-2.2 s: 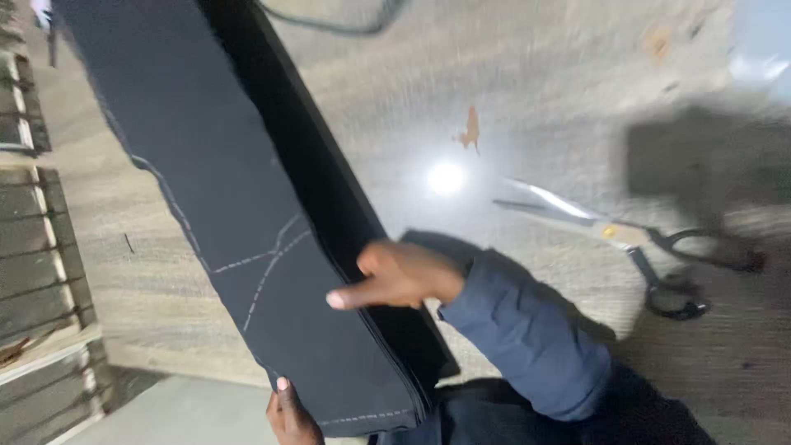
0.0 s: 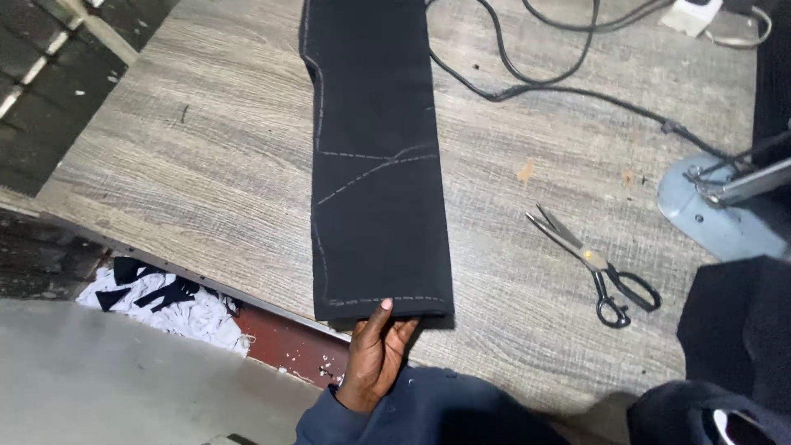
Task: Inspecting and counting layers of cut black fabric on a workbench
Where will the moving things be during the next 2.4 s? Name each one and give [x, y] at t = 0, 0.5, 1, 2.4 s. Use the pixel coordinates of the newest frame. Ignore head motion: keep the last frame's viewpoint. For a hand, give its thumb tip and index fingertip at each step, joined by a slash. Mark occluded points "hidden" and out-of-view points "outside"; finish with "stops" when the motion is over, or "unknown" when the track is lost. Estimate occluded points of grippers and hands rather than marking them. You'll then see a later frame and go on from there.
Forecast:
stack of chalk-marked black fabric panels: [373, 124] [376, 129] [368, 120] [368, 87]
left hand: [387, 301]/[395, 286] [389, 301]/[395, 284] [384, 297]/[387, 280] [303, 276]/[304, 276]

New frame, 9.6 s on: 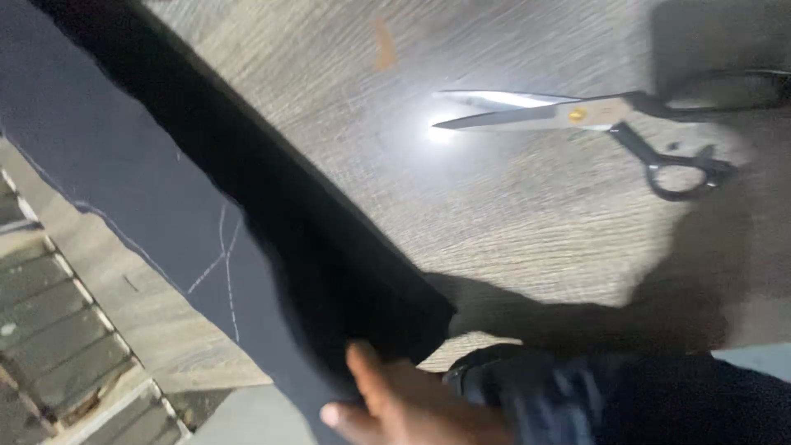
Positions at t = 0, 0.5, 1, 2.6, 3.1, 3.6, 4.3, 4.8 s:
stack of chalk-marked black fabric panels: [185, 179] [168, 188] [188, 184] [232, 158] [228, 177] [202, 198] [142, 225] [124, 205]
right hand: [337, 398]/[361, 339] [360, 377]/[357, 360] [372, 362]/[404, 355] [380, 311]/[382, 278] [366, 350]/[401, 332] [358, 394]/[405, 366] [324, 442]/[399, 418] [337, 434]/[415, 404]

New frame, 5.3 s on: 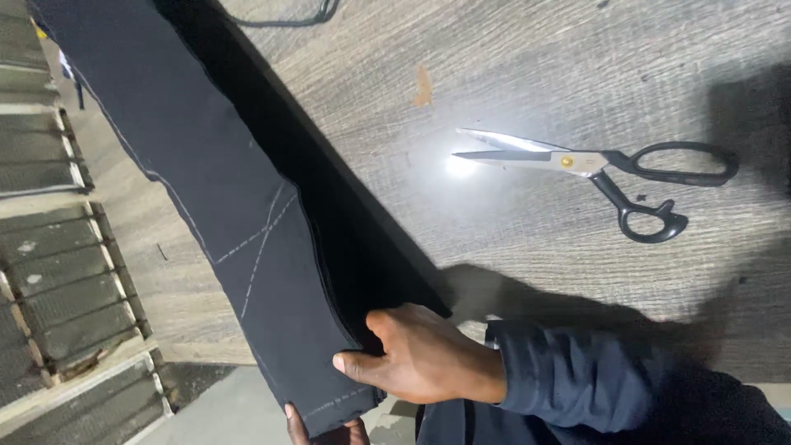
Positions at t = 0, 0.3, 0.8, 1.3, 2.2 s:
stack of chalk-marked black fabric panels: [229, 173] [237, 175] [252, 177] [261, 177] [268, 199]
left hand: [349, 399]/[293, 410] [303, 405]/[305, 380] [311, 390]/[323, 364] [315, 373]/[329, 356] [314, 401]/[321, 383]
right hand: [338, 360]/[396, 354] [355, 346]/[412, 337] [380, 328]/[430, 324] [390, 330]/[433, 319] [414, 278]/[418, 272]

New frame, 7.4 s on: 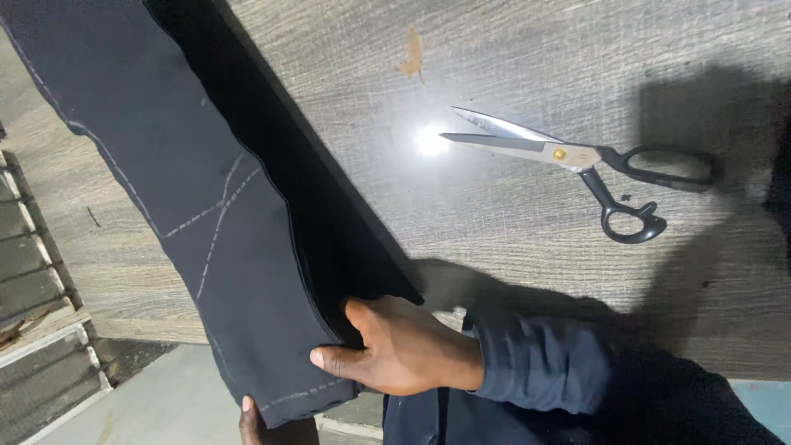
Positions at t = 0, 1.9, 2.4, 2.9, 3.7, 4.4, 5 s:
stack of chalk-marked black fabric panels: [204, 155] [224, 165] [247, 144] [203, 155] [232, 167] [217, 183] [193, 187]
left hand: [254, 405]/[258, 371] [276, 423]/[289, 399] unknown
right hand: [316, 356]/[366, 343] [361, 311]/[385, 285] [330, 326]/[351, 303] [315, 337]/[359, 296] [264, 429]/[289, 328] [314, 338]/[301, 306] [275, 333]/[285, 339]

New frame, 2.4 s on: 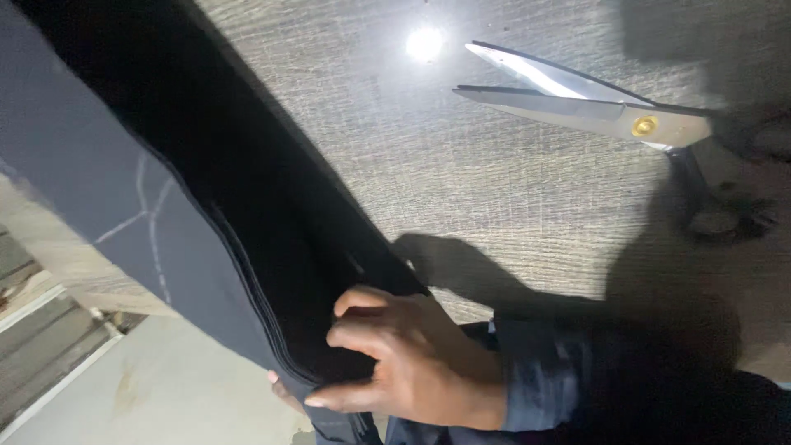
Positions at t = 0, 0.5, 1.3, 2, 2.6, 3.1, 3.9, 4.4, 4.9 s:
stack of chalk-marked black fabric panels: [136, 142] [100, 131] [91, 223] [99, 218] [54, 236] [52, 238] [43, 219] outside [1, 249]
right hand: [313, 402]/[338, 355] [294, 412]/[348, 334] outside/[255, 421] [297, 386]/[277, 335] [244, 395]/[259, 396] [310, 339]/[337, 332] outside/[287, 334] outside/[212, 378] outside/[207, 397]

